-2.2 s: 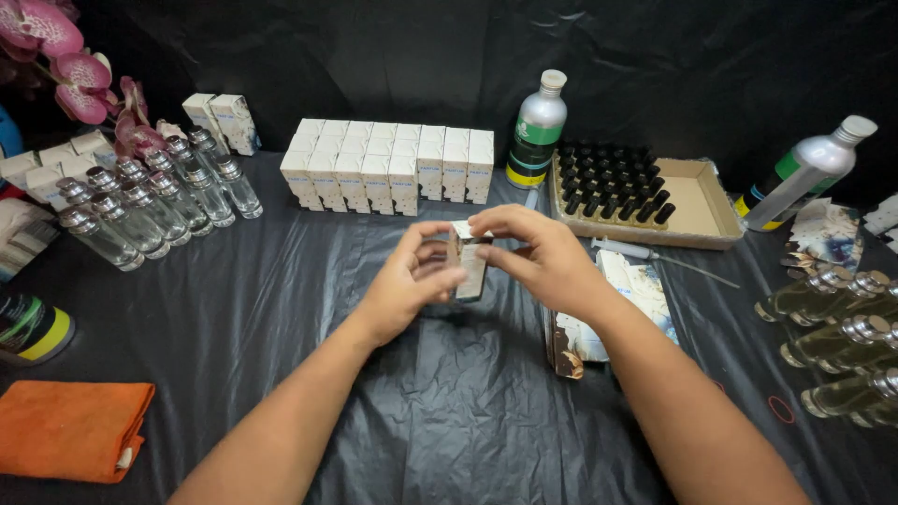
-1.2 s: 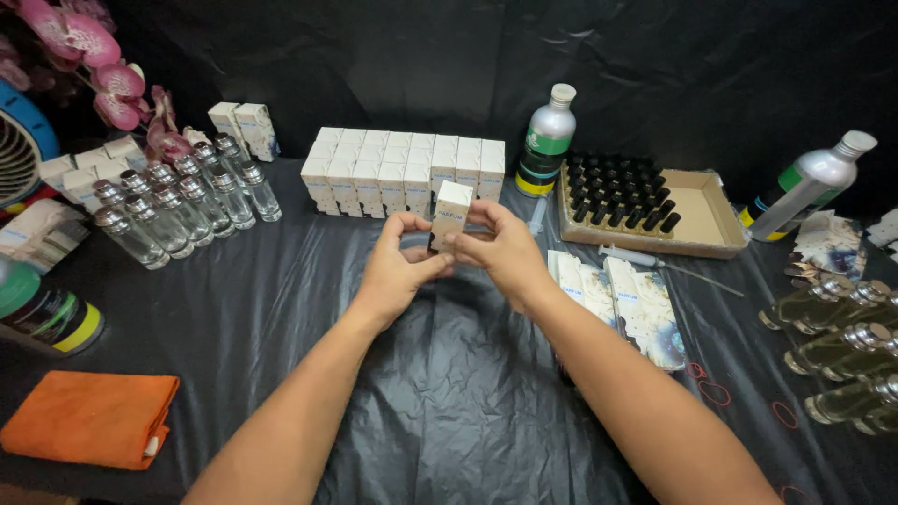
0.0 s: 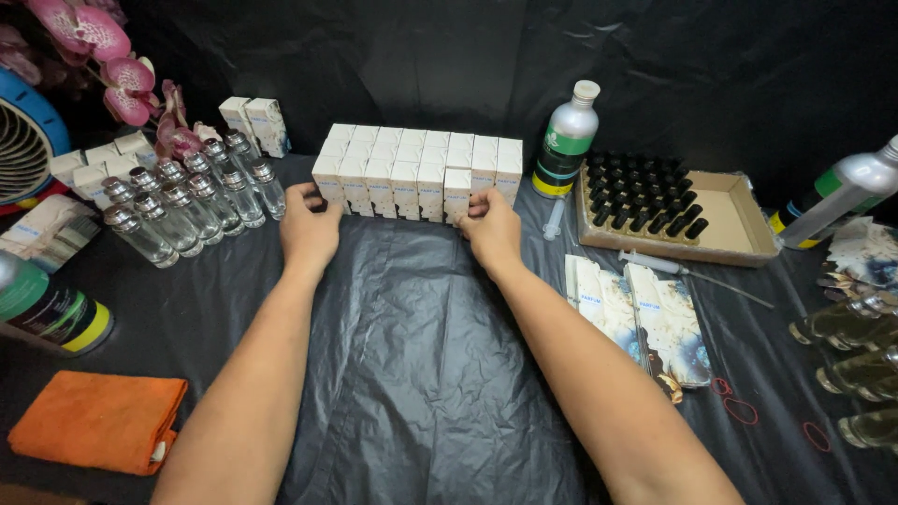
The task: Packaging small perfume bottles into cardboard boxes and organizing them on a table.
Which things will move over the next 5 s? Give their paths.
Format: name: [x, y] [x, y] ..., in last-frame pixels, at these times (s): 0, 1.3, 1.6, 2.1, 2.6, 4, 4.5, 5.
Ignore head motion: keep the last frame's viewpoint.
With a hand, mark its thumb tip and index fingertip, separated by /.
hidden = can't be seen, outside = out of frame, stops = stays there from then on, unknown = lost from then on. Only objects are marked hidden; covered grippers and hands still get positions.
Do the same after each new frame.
small white patterned perfume box: [669, 327] [669, 327] [669, 327] [669, 327] [669, 327] [522, 274] [511, 270] [527, 259]
left hand: [336, 209]/[313, 188] [338, 215]/[317, 191] [335, 216]/[312, 189] [353, 212]/[360, 171] [356, 211]/[358, 167] [545, 324]/[508, 251] [525, 306]/[516, 261] [520, 307]/[518, 307]
right hand: [457, 222]/[471, 206] [460, 219]/[470, 207] [461, 221]/[473, 208] [500, 227]/[514, 196] [619, 271]/[618, 253] [548, 259]/[542, 248] [536, 239]/[551, 219] [525, 260]/[546, 209]

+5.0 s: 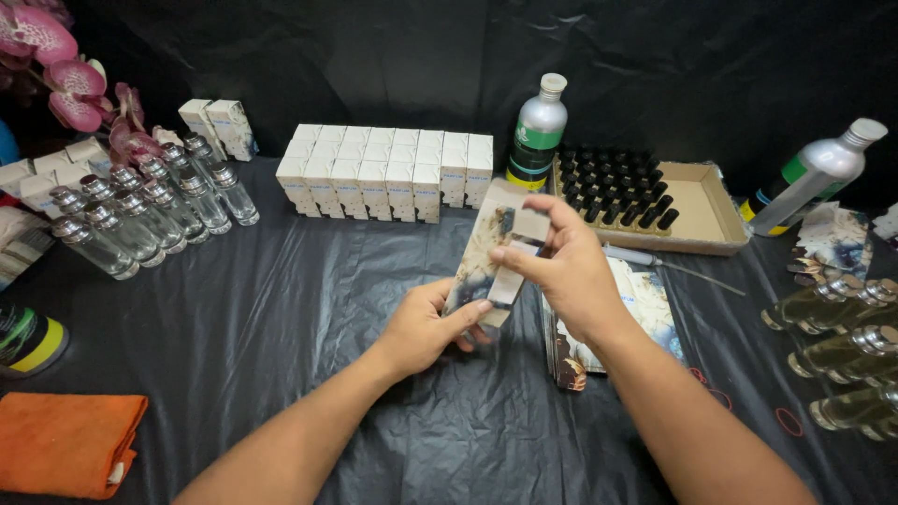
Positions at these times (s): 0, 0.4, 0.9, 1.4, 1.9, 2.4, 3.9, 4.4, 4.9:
small white patterned perfume box: [494, 255] [477, 241] [494, 252] [497, 256] [490, 250] [490, 252] [491, 233] [469, 276] [482, 272]
left hand: [490, 305]/[488, 305] [479, 284]/[479, 301] [490, 301]/[491, 312] [493, 306]/[490, 319] [486, 297]/[487, 309] [487, 301]/[487, 312] [447, 269]/[446, 249] [438, 269]/[449, 255] [464, 290]/[451, 226]
right hand: [491, 257]/[512, 204] [466, 286]/[470, 274] [487, 266]/[485, 249] [498, 242]/[496, 228] [480, 279]/[477, 263] [478, 281]/[481, 268] [537, 212]/[554, 186] [484, 298]/[461, 252] [478, 301]/[483, 232]

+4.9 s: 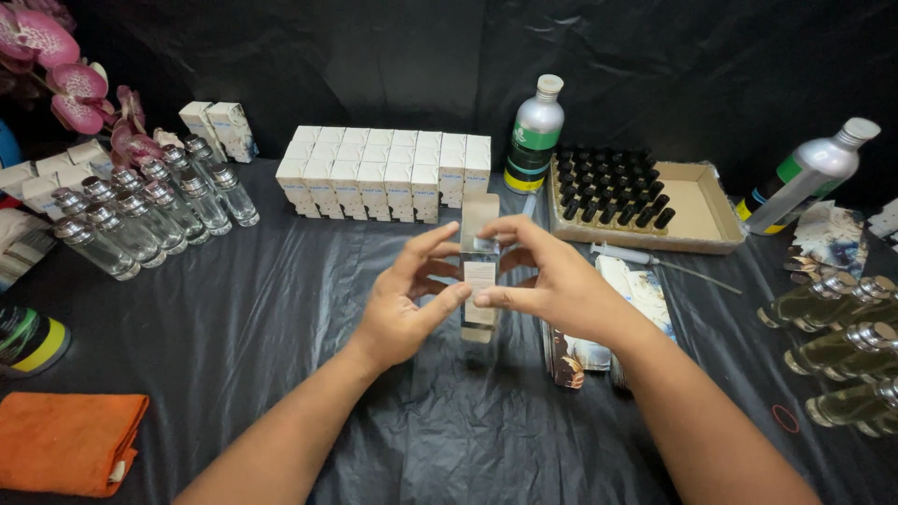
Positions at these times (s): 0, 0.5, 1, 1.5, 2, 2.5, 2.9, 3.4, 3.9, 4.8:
small white patterned perfume box: [480, 271] [482, 304] [490, 327] [489, 326] [488, 324] [488, 322] [489, 322] [489, 323] [486, 318] [479, 307]
left hand: [462, 289]/[449, 226] [474, 309]/[477, 266] [485, 323]/[491, 281] [486, 323]/[491, 279] [483, 319]/[489, 277] [484, 320]/[488, 278] [485, 321]/[490, 277] [485, 321]/[489, 277] [478, 316]/[478, 265] [463, 294]/[456, 235]
right hand: [476, 299]/[480, 232] [491, 268]/[502, 218] [487, 249]/[486, 245] [484, 253]/[486, 242] [490, 253]/[486, 238] [492, 252]/[486, 238] [489, 252]/[488, 237] [494, 252]/[488, 239] [507, 249]/[488, 237] [490, 280]/[489, 226]

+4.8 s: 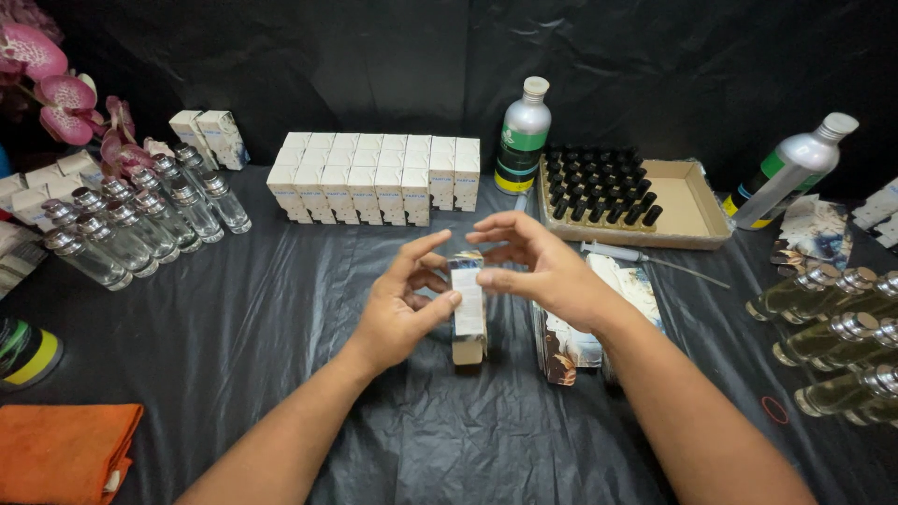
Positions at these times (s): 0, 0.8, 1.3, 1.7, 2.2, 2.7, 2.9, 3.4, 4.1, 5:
small white patterned perfume box: [469, 307] [481, 257] [479, 277] [474, 281] [473, 287] [481, 306] stops
left hand: [453, 295]/[445, 236] [452, 288]/[433, 244] [470, 310]/[459, 238] [471, 307]/[463, 241] [471, 315]/[469, 261] [478, 328]/[477, 274] stops
right hand: [478, 280]/[476, 227] [499, 265]/[516, 183] [478, 272]/[497, 225] [475, 284]/[473, 250] [478, 279]/[490, 232] [485, 243]/[480, 236] [474, 250]/[478, 232] [479, 247]/[481, 236] [485, 247]/[481, 234] [491, 245]/[480, 233]

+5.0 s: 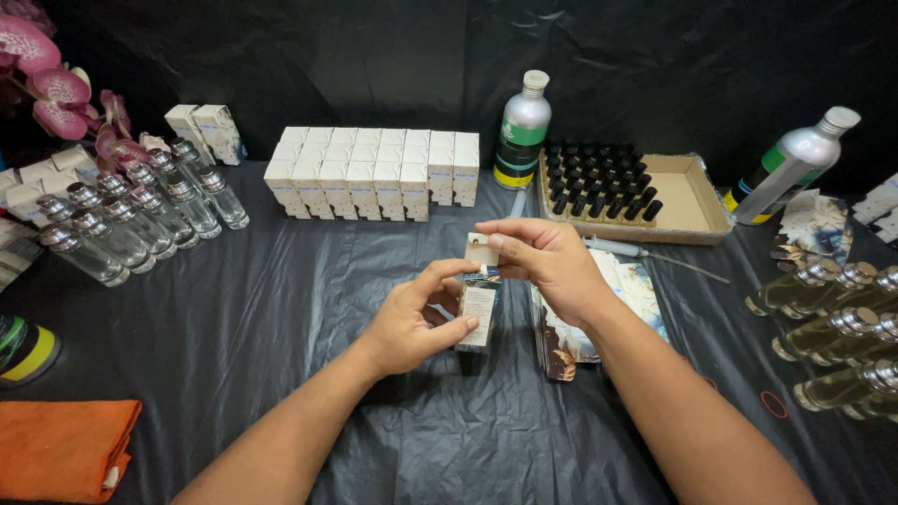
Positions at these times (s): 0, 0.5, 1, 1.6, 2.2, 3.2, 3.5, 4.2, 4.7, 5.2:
small white patterned perfume box: [477, 303] [466, 287] [466, 287] [467, 276] [466, 276] [474, 287] [474, 286] [461, 275] [461, 277] [462, 283]
small perfume bottle with black cap: [650, 212] [650, 212] [650, 212] [650, 212] [650, 215] [499, 245] [484, 257] hidden hidden hidden
left hand: [475, 324]/[476, 268] [463, 311]/[459, 248] [463, 316]/[453, 239] [462, 303]/[447, 233] [461, 301]/[449, 236] [469, 310]/[461, 247] [469, 311]/[462, 249] [459, 297]/[442, 224] [461, 301]/[460, 249] [460, 300]/[453, 245]
right hand: [490, 240]/[479, 228] [468, 274]/[469, 225] [476, 258]/[472, 220] [481, 247]/[476, 208] [656, 209]/[666, 193] [514, 236]/[515, 210] [490, 249]/[495, 225] [466, 270]/[463, 243] [467, 272]/[481, 235] [482, 242]/[469, 233]

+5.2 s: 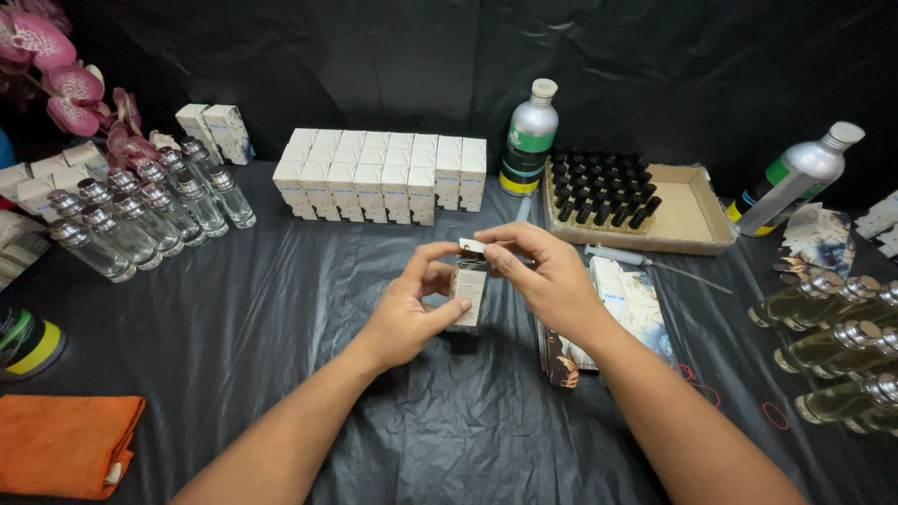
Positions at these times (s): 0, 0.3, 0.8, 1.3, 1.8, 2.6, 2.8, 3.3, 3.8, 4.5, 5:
small white patterned perfume box: [469, 288] [467, 288] [465, 286] [460, 257] [461, 241] [459, 207] [450, 206] [449, 198] stops
left hand: [466, 304]/[460, 250] [466, 303]/[445, 248] [464, 304]/[447, 240] [465, 287]/[439, 233] [456, 275]/[435, 245] [322, 208]/[301, 194] [293, 210]/[273, 197] [297, 213]/[262, 191] [300, 221]/[278, 197] stops
right hand: [489, 247]/[477, 238] [487, 251]/[477, 245] [477, 271]/[467, 252] [444, 275]/[470, 253] [470, 255]/[482, 209] [449, 216]/[476, 187] [444, 218]/[466, 188] [450, 224]/[465, 197] [447, 220]/[462, 204] stops

